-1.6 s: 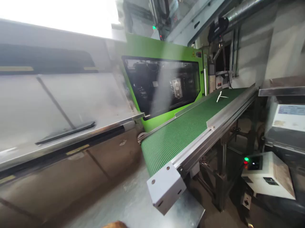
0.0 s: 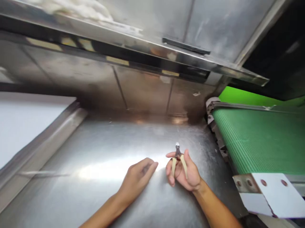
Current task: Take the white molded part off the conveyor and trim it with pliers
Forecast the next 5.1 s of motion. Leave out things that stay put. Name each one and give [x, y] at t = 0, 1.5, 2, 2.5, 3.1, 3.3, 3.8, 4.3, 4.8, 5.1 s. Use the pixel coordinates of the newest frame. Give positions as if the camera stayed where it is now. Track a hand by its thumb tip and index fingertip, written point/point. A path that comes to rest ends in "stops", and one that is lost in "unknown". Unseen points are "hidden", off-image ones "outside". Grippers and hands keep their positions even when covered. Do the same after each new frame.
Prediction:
cream-handled cutting pliers: [178, 157] hidden hidden hidden [170, 179] [179, 162] [184, 158] [185, 156] [185, 154] [186, 150]
white molded plastic frame: outside outside outside [256, 166] [112, 151] [117, 151] [123, 151] [121, 153] [122, 153] [126, 152]
white molded plastic frame: hidden hidden hidden outside [157, 157] [159, 154] [164, 154] [164, 154] [165, 153] [166, 150]
white wavy plastic runner: hidden hidden hidden outside [138, 150] [140, 150] [144, 152] [144, 152] [145, 152] [149, 149]
right hand: [183, 149]/[164, 156] outside outside outside [173, 167]/[158, 173] [170, 162]/[173, 150] [170, 161]/[175, 146] [172, 161]/[177, 146] [173, 159]/[177, 146] [177, 154]/[179, 141]

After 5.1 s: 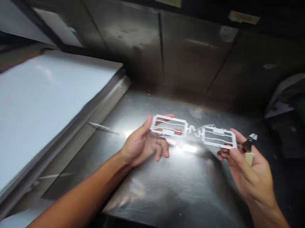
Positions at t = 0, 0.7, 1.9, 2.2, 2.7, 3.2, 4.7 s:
cream-handled cutting pliers: [248, 147] [242, 141] [246, 145] [241, 146] [241, 148] [241, 147] [242, 143]
white molded plastic frame: [219, 138] [221, 137] [223, 137] [215, 137] [213, 140] [211, 141] [218, 135]
white wavy plastic runner: [194, 131] [198, 131] [200, 131] [191, 131] [188, 132] [186, 132] [197, 131]
left hand: [155, 115]/[174, 117] [150, 114]/[175, 122] [154, 115]/[174, 123] [152, 114]/[169, 122] [152, 113]/[168, 123] [153, 116]/[169, 123] [154, 116]/[173, 131]
right hand: [232, 147]/[233, 131] [231, 143]/[226, 135] [226, 144]/[232, 132] [222, 147]/[227, 133] [222, 151]/[227, 136] [223, 152]/[227, 137] [225, 144]/[225, 139]

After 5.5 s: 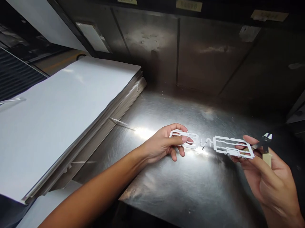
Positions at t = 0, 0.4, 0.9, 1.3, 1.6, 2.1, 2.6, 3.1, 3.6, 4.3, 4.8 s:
cream-handled cutting pliers: [265, 148] [226, 158] [212, 157] [212, 156] [213, 157] [213, 157] [213, 158] [223, 146] [227, 146] [236, 147] [214, 153]
white molded plastic frame: [184, 139] [184, 136] [191, 148] [191, 148] [192, 148] [191, 149] [192, 150] [187, 146] [181, 162] [181, 169] [174, 165]
white molded plastic frame: [233, 147] [227, 128] [245, 142] [243, 142] [242, 144] [242, 145] [228, 140] [227, 127] [229, 128] [199, 142] [191, 140]
white wavy plastic runner: [206, 142] [205, 131] [217, 145] [217, 144] [217, 146] [217, 146] [214, 145] [211, 130] [211, 129] [221, 136] [216, 135]
left hand: [190, 137]/[185, 132] [189, 133]/[188, 129] [199, 146]/[196, 141] [200, 146]/[196, 141] [200, 147]/[197, 142] [201, 148]/[197, 143] [202, 148]/[197, 143] [194, 143]/[187, 138] [195, 137]/[181, 149] [200, 142]/[195, 142] [192, 142]/[190, 136]
right hand: [247, 149]/[246, 137] [229, 159]/[217, 158] [213, 161]/[205, 163] [213, 162]/[205, 157] [214, 161]/[205, 158] [212, 162]/[206, 161] [214, 162]/[209, 168] [222, 143]/[220, 128] [225, 138]/[214, 131] [213, 148]/[215, 147] [216, 158]/[209, 154]

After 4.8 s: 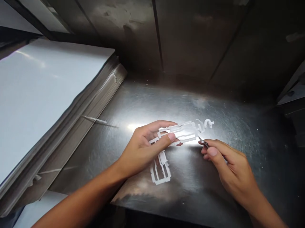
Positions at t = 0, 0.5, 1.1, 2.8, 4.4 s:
cream-handled cutting pliers: [205, 144] [204, 144] [204, 143] [173, 163] hidden
white molded plastic frame: [159, 163] [160, 164] [161, 165] [122, 162] [178, 211]
white molded plastic frame: [178, 133] [179, 137] [180, 138] [155, 122] [206, 166]
left hand: [179, 135]/[178, 128] [181, 137]/[181, 132] [181, 137]/[182, 131] [158, 121]/[173, 127] [211, 192]/[194, 156]
right hand: [207, 149]/[199, 146] [206, 147]/[197, 149] [206, 148]/[199, 152] [184, 162]/[173, 157] unknown

